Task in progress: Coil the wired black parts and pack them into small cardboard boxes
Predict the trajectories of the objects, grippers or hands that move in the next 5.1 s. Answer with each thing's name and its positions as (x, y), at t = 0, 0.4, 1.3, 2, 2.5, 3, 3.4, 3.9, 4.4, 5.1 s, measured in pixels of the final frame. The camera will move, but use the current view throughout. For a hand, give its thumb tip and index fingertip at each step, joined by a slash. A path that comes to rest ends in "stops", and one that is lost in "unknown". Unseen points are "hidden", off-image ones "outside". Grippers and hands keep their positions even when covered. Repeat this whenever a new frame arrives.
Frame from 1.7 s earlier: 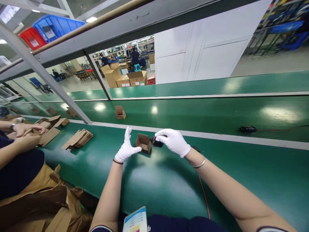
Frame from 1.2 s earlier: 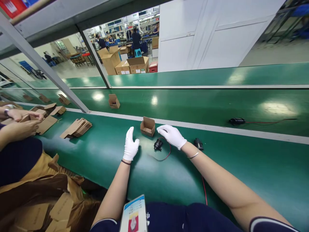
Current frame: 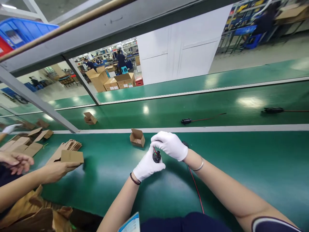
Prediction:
small cardboard box: (137, 138) (137, 138) (137, 138) (146, 138) (161, 124) (90, 121) stops
small cardboard box: (72, 158) (72, 158) (72, 158) (72, 158) (127, 155) (140, 142) stops
black part with red wire: (156, 156) (137, 146) (151, 149) (146, 138) (156, 128) (169, 115) stops
black part with red wire: (273, 110) (273, 110) (273, 110) (273, 110) (273, 110) (216, 113) (188, 114) (149, 139) (148, 141) (152, 143)
left hand: (165, 163)/(160, 148) (144, 145)/(141, 142) (156, 151)/(142, 137) (152, 144)/(146, 127) (139, 148)/(140, 135) (133, 138)/(132, 134) (156, 148)/(148, 138) (160, 135)/(156, 130) (159, 140)/(153, 133) (160, 140)/(155, 134)
right hand: (152, 141)/(153, 142) (156, 159)/(155, 160) (152, 146)/(150, 144) (150, 139)/(149, 137) (163, 132)/(162, 132) (187, 108)/(183, 105) (184, 119)/(186, 115) (169, 142)/(168, 140) (163, 144)/(160, 143) (158, 142)/(155, 138)

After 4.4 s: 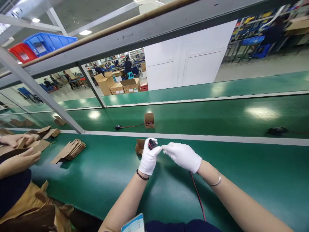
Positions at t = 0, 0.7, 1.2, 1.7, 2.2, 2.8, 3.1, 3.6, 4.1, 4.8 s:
small cardboard box: (141, 148) (141, 148) (141, 148) (141, 148) (144, 151) (144, 148) (143, 146) (147, 146) (148, 143) (144, 130)
small cardboard box: hidden hidden hidden (123, 148) (123, 148) (123, 148) (123, 148) (123, 148) (123, 148) (132, 150)
black part with red wire: (152, 144) (156, 147) (149, 148) (142, 149) (132, 148) (138, 147) hidden hidden hidden hidden
left hand: (161, 146)/(156, 139) (163, 146)/(158, 139) (159, 146)/(154, 138) (158, 150)/(147, 136) (143, 157)/(134, 135) (147, 155)/(146, 144) (148, 154)/(146, 144) (149, 155)/(145, 137) (152, 154)/(150, 141) (132, 152)/(128, 136)
right hand: (165, 151)/(162, 149) (160, 148)/(157, 144) (156, 149)/(152, 145) (150, 146)/(146, 144) (143, 142)/(140, 144) (148, 151)/(150, 152) unknown

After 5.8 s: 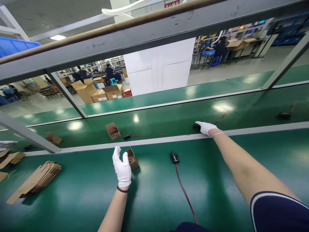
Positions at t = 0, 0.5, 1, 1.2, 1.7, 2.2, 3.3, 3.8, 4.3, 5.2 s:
small cardboard box: (131, 160) (131, 160) (131, 160) (131, 160) (131, 160) (131, 160) (141, 158) (139, 158) (141, 157) (139, 129)
small cardboard box: hidden (94, 170) (94, 170) (94, 170) (94, 170) (94, 170) (94, 170) (94, 170) (94, 170) (108, 162)
black part with red wire: (197, 127) (150, 155) (152, 167) (137, 159) (144, 163) (142, 164) (138, 160) (134, 160) (137, 146) (140, 131)
left hand: (125, 152)/(117, 147) (159, 147)/(152, 140) (161, 166)/(155, 152) (149, 153)/(142, 147) (159, 162)/(150, 146) (150, 158)/(138, 145) (139, 157)/(131, 145) (144, 168)/(141, 155) (145, 166)/(142, 155) (109, 162)/(114, 164)
right hand: (200, 126)/(195, 122) (158, 157)/(153, 151) (149, 147)/(149, 148) (150, 154)/(148, 153) (148, 154)/(149, 150) (146, 157)/(144, 155) (148, 150)/(143, 153) (142, 158)/(146, 160) (149, 163)/(145, 166) (157, 125)/(152, 124)

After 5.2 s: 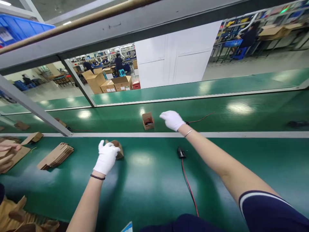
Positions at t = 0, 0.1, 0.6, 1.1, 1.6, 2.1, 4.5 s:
small cardboard box: (116, 150) (129, 148) (138, 144) (138, 144) (138, 144) (138, 144) (137, 146)
black part with red wire: (187, 123) (187, 123) (166, 128) (156, 151) (136, 144) (135, 147) hidden
left hand: (117, 150)/(121, 152) (127, 151)/(131, 154) (162, 147)/(150, 132) (168, 154)/(161, 141) (145, 139)/(141, 138) (144, 139)/(146, 140) (144, 154)/(139, 143)
right hand: (166, 120)/(161, 118) (180, 121)/(172, 118) (166, 131)/(163, 126) (161, 139)/(160, 138) (156, 158)/(158, 158) (155, 155)/(157, 158) unknown

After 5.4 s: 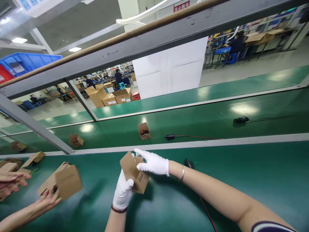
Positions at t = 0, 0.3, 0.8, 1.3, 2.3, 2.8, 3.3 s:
small cardboard box: (135, 173) (152, 162) stops
black part with red wire: (240, 120) (240, 120) (222, 122) (212, 122) (162, 172) (159, 168) (203, 194)
left hand: (132, 174)/(129, 158) (158, 169)/(140, 154) (144, 179)/(125, 167) (158, 181)/(153, 169) (169, 162)/(163, 156) (146, 153)/(145, 150) (181, 169)/(172, 163)
right hand: (138, 162)/(135, 148) (154, 162)/(154, 152) (224, 122)/(222, 119) (210, 127)/(211, 125) (163, 148)/(162, 149) (163, 178)/(162, 177) (166, 167)/(167, 165)

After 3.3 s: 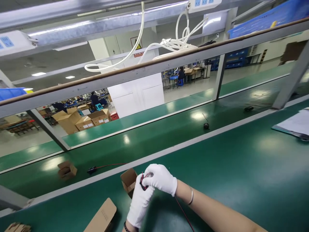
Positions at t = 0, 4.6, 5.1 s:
black part with red wire: (206, 126) (141, 192) (118, 186)
left hand: (155, 178)/(149, 176) (150, 197)/(137, 171) (126, 181)/(122, 176)
right hand: (143, 181)/(145, 179) (136, 170)/(135, 172) (136, 193)/(137, 195)

